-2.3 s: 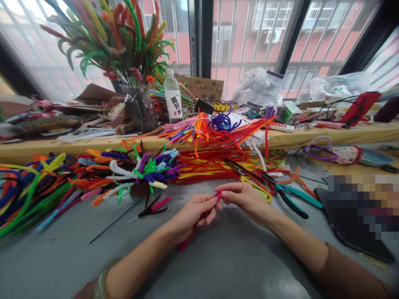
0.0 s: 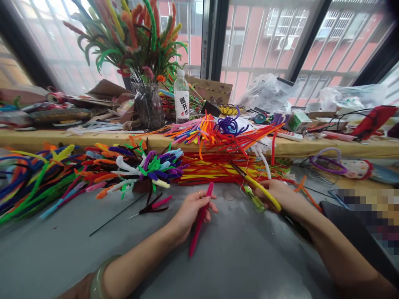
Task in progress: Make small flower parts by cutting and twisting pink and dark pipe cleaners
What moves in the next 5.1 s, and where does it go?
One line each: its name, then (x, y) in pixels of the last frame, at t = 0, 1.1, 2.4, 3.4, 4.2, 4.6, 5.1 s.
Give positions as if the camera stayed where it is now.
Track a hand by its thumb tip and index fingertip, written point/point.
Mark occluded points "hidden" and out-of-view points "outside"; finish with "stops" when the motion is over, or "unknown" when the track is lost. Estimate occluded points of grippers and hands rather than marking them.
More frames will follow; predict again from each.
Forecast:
pink pipe cleaner: (201, 218) (195, 191) (221, 193) (235, 194) (239, 203) stops
red and yellow scissors: (257, 188) (239, 214) (258, 192) (266, 186) stops
thin silver wire: hidden hidden hidden hidden hidden (236, 155) (223, 177)
left hand: (212, 197)/(215, 197) (199, 178)/(202, 181) (215, 201)/(218, 208) (214, 200)/(213, 213) (209, 194)/(210, 199) (210, 196)/(211, 202) (213, 193)/(213, 203)
right hand: (254, 192)/(260, 200) (231, 197)/(231, 232) (243, 184)/(253, 206) (232, 186)/(235, 196) (235, 153)/(231, 156) (236, 154)/(233, 158) (218, 188)/(215, 200)

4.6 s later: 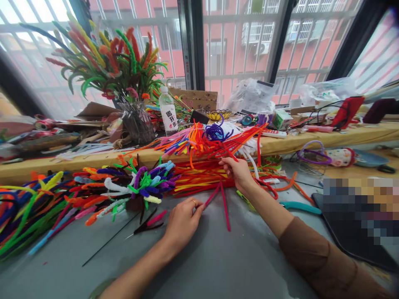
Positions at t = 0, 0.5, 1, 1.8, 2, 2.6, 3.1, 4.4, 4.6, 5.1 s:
pink pipe cleaner: (226, 208) (226, 208) (226, 208) (226, 208) (226, 208) (225, 213) (235, 208) (221, 235) stops
thin silver wire: (223, 160) (212, 184) (232, 172) (202, 218) (186, 220) (179, 235) (182, 228) (200, 208) stops
left hand: (204, 205)/(206, 211) (205, 202)/(207, 212) (206, 203)/(209, 210) (200, 194)/(213, 206) (196, 190)/(209, 196) (205, 202)/(213, 218) (202, 201)/(204, 208) (201, 208)/(208, 203) stops
right hand: (223, 159)/(222, 164) (208, 196)/(207, 209) (235, 173)/(233, 184) (195, 266)/(201, 287) outside (220, 187)/(225, 194) (221, 186)/(218, 186) (209, 208)/(207, 218) stops

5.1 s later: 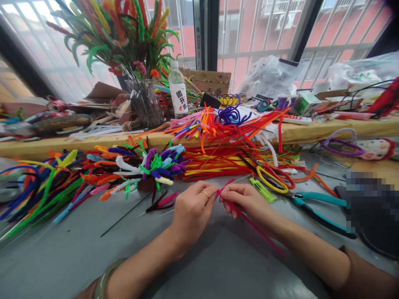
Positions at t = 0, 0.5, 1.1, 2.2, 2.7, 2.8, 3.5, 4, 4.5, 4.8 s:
pink pipe cleaner: (251, 223) (249, 222) (243, 208) (221, 193) (223, 200) (219, 194) (222, 201) (228, 208) (220, 189) (227, 203)
thin silver wire: (214, 194) (213, 194) (216, 192) (215, 190) (215, 199) (212, 194) (214, 202) (221, 211) (210, 187) (218, 206)
left hand: (216, 193)/(221, 190) (216, 194)/(220, 188) (220, 191)/(220, 196) (217, 189)/(217, 194) (219, 201)/(220, 209) (213, 193)/(216, 200) (218, 199)/(220, 207) (225, 210)/(225, 217) (214, 187)/(213, 193) (219, 205)/(219, 212)
right hand: (222, 193)/(222, 203) (221, 192)/(225, 205) (225, 197)/(227, 205) (224, 197)/(223, 201) (228, 199)/(225, 202) (226, 198)/(221, 201) (229, 197)/(224, 199) (229, 201)/(226, 205) (226, 196)/(225, 205) (231, 194)/(229, 198)

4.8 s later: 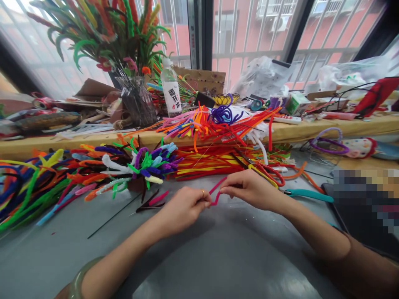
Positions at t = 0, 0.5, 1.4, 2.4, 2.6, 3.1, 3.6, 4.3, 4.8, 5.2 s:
pink pipe cleaner: (216, 201) (216, 200) (216, 198) (211, 186) (215, 198) (211, 190) (219, 203) (213, 195) (206, 188) (219, 209)
thin silver wire: (208, 204) (208, 202) (205, 201) (198, 187) (204, 199) (199, 191) (205, 205) (205, 196) (197, 189) (214, 216)
left hand: (209, 203)/(209, 210) (211, 201)/(210, 207) (206, 199)/(206, 207) (201, 185)/(201, 191) (208, 198)/(206, 203) (202, 189)/(201, 196) (208, 205)/(206, 211) (211, 198)/(214, 196) (204, 190)/(207, 192) (218, 216)/(219, 224)
right hand: (221, 192)/(219, 196) (218, 194)/(217, 199) (224, 192)/(220, 195) (222, 197)/(215, 199) (221, 197)/(219, 201) (224, 199)/(213, 198) (226, 192)/(223, 195) (223, 189)/(217, 189) (217, 198)/(213, 198) (221, 200)/(220, 204)

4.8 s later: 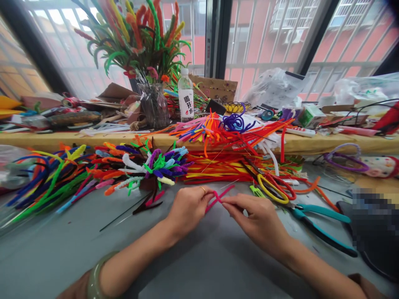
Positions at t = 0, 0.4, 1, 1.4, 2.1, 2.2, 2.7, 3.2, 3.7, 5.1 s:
pink pipe cleaner: (216, 194) (228, 216) (224, 204) (221, 201) (222, 202) (221, 198) (224, 215) (221, 198) (227, 215) (225, 211)
thin silver wire: (206, 194) (222, 223) (215, 201) (211, 200) (213, 202) (212, 198) (216, 216) (213, 199) (221, 220) (218, 213)
left hand: (213, 195)/(216, 198) (227, 223)/(227, 232) (222, 207)/(224, 212) (218, 203)/(218, 213) (218, 205)/(217, 215) (217, 200)/(217, 208) (221, 218)/(218, 228) (217, 200)/(219, 203) (226, 218)/(223, 226) (224, 213)/(224, 220)
right hand: (227, 205)/(221, 205) (230, 207)/(228, 211) (229, 206)/(226, 213) (231, 207)/(227, 210) (231, 204)/(227, 207) (230, 205)/(226, 208) (230, 208)/(229, 212) (228, 200)/(225, 204) (229, 207)/(229, 212) (229, 205)/(228, 212)

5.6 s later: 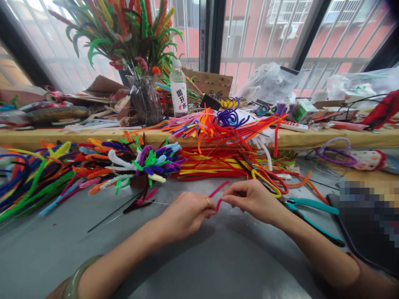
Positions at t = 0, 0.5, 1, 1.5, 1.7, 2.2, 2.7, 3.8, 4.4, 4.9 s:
pink pipe cleaner: (218, 205) (216, 201) (214, 196) (221, 205) (216, 197) (217, 196) (218, 194) (220, 201) (218, 199) (216, 193)
thin silver wire: (209, 211) (207, 196) (202, 196) (210, 211) (203, 197) (206, 195) (204, 195) (210, 205) (207, 196) (204, 193)
left hand: (215, 211)/(218, 216) (213, 195)/(211, 202) (207, 193)/(207, 203) (214, 207)/(217, 212) (208, 195)/(211, 199) (210, 193)/(212, 197) (209, 196)/(211, 197) (213, 205)/(217, 207) (212, 198)/(214, 202) (207, 193)/(210, 193)

